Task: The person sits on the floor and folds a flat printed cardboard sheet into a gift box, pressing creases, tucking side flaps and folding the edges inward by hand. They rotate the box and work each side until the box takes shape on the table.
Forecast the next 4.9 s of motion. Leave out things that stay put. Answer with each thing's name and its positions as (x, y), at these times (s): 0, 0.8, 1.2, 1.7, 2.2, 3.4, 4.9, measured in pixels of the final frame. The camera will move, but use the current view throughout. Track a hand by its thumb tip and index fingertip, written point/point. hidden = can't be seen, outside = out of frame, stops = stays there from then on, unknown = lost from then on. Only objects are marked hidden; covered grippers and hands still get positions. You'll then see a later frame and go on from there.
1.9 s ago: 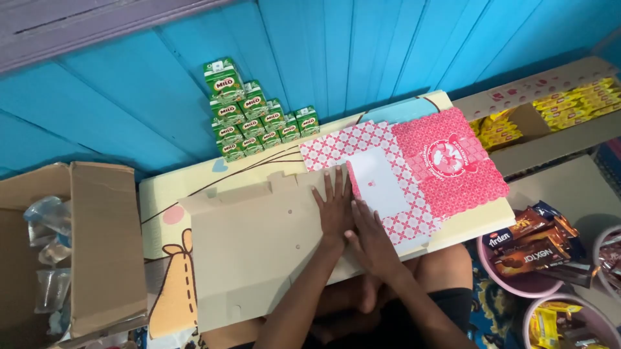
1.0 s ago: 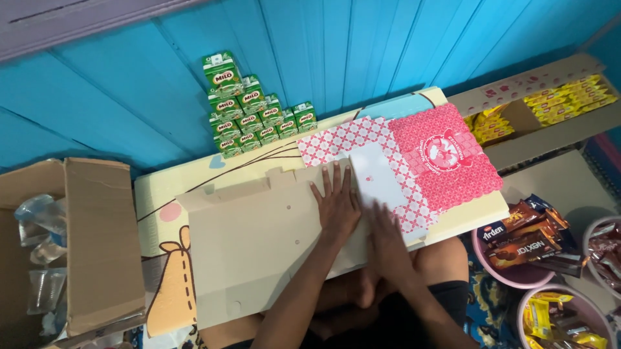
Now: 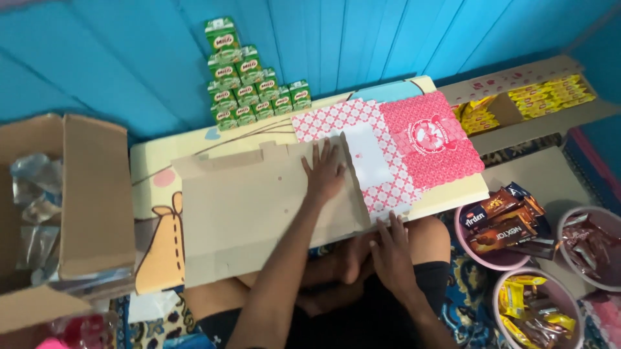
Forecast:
left hand: (343, 166)/(335, 146) (275, 322)/(282, 313) (305, 348)/(316, 336) outside/(340, 316) (311, 315)/(309, 271) (316, 227)/(307, 170) (348, 222)/(335, 165)
right hand: (372, 245)/(378, 220) (350, 300)/(351, 272) (325, 297)/(324, 277) (337, 314)/(326, 304) (404, 266)/(399, 250) unknown

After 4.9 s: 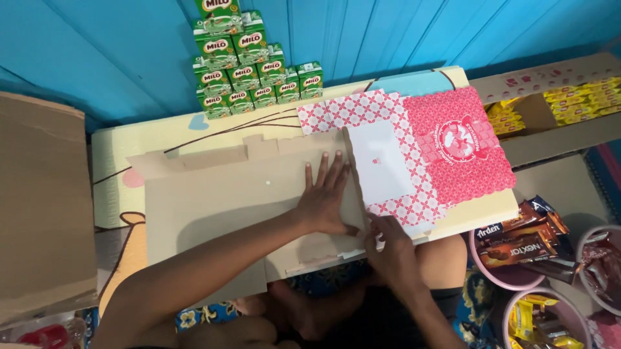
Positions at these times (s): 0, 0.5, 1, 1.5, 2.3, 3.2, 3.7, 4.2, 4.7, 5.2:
left hand: (357, 233)/(346, 165) (357, 233)/(345, 162) (354, 228)/(345, 163) (354, 229)/(344, 164) (350, 217)/(343, 156) (351, 216)/(340, 152) stops
right hand: (370, 235)/(366, 216) (361, 235)/(356, 217) (356, 222)/(359, 207) (350, 205)/(356, 194) (349, 180)/(354, 168) (342, 151)/(348, 144) (351, 156)/(353, 149) (351, 165)/(354, 156) (356, 175)/(362, 170) (361, 186)/(367, 182)

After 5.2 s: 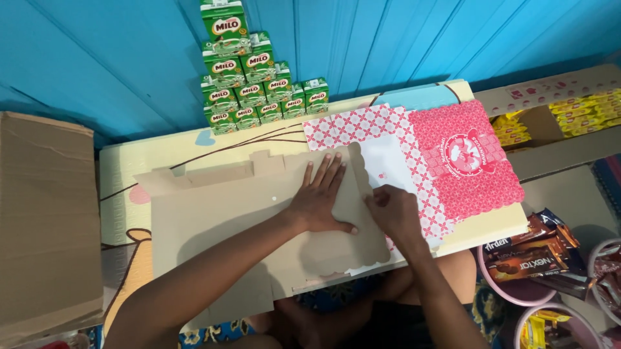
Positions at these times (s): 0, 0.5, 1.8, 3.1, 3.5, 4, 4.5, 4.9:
flat cardboard box blank with scalloped edge: (264, 232) (263, 231) (265, 224) (264, 220) stops
left hand: (358, 232)/(344, 167) (357, 230)/(344, 166) (362, 229)/(341, 165) (355, 227)/(371, 205) (355, 228)/(372, 204) (354, 228)/(376, 214) stops
right hand: (367, 201)/(373, 198) (363, 214)/(364, 207) (380, 225)/(383, 221) (391, 233)/(384, 225) (386, 225)/(380, 216) (382, 223)/(384, 212) (378, 222)/(384, 213) (375, 227)/(384, 215)

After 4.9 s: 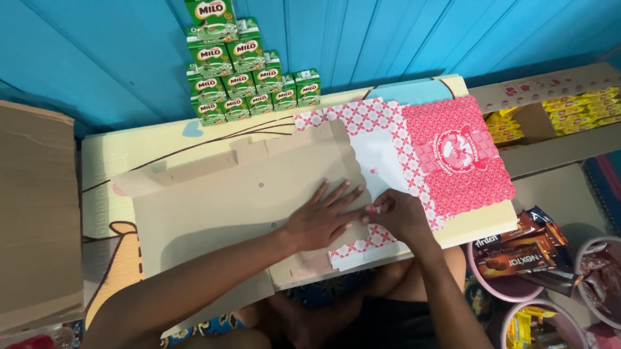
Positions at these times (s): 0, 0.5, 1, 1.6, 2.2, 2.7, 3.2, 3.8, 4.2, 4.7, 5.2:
flat cardboard box blank with scalloped edge: (255, 215) (257, 216) (256, 214) (254, 215) (253, 217) (254, 214) (253, 214) (254, 215) (257, 211) (268, 209) (273, 213)
left hand: (346, 225)/(367, 210) (347, 226)/(367, 211) (345, 228)/(365, 212) (344, 229)/(364, 213) (344, 229)/(364, 214) (344, 227)/(365, 213) (344, 228)/(364, 213) (344, 232)/(363, 223) (348, 227)/(356, 201) (351, 139)/(363, 127) (338, 141)/(342, 133)
right hand: (367, 224)/(376, 212) (372, 224)/(376, 212) (369, 225)/(376, 212) (370, 224)/(375, 213) (375, 225)/(377, 212) (374, 224)/(376, 212) (381, 219)/(377, 210) (377, 204)/(378, 205) (371, 227)/(377, 207) (381, 220)/(379, 203) (379, 230)/(375, 210)

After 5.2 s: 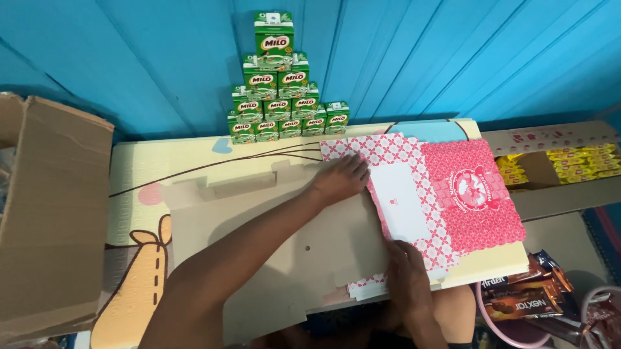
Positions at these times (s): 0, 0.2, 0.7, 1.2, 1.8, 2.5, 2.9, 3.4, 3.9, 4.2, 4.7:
flat cardboard box blank with scalloped edge: (287, 238) (285, 239) (267, 243) stops
left hand: (358, 173)/(362, 166) (362, 179)/(371, 166) (355, 188)/(350, 187) (360, 190)/(349, 191) (357, 187)/(347, 189) (357, 188)/(346, 189) (357, 188)/(347, 189) stops
right hand: (392, 264)/(389, 243) (384, 274)/(385, 247) (365, 253)/(376, 234) (349, 206)/(357, 180) (344, 217)/(359, 188) (349, 224)/(359, 196) (350, 232)/(360, 203) (351, 246)/(366, 210) (351, 260)/(368, 220) (352, 266)/(369, 225) (353, 275)/(370, 233)

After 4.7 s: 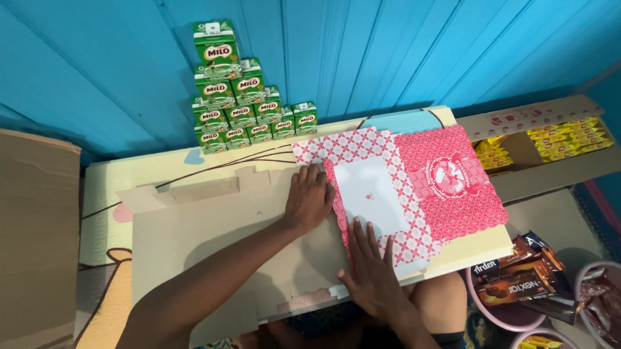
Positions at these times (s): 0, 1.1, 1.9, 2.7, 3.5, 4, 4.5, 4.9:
flat cardboard box blank with scalloped edge: (248, 248) (249, 251) (249, 250) (248, 247) (351, 188) (378, 204) (417, 228) (323, 251)
left hand: (329, 186)/(323, 181) (330, 186)/(323, 182) (333, 186)/(326, 184) (337, 187)/(335, 179) (306, 251)/(315, 214) (201, 344)/(226, 240) (196, 289)/(230, 235) (203, 249)/(214, 224)
right hand: (334, 270)/(350, 226) (339, 299)/(357, 248) (345, 304)/(362, 259) (355, 254)/(358, 242) (477, 145)/(486, 132) unknown

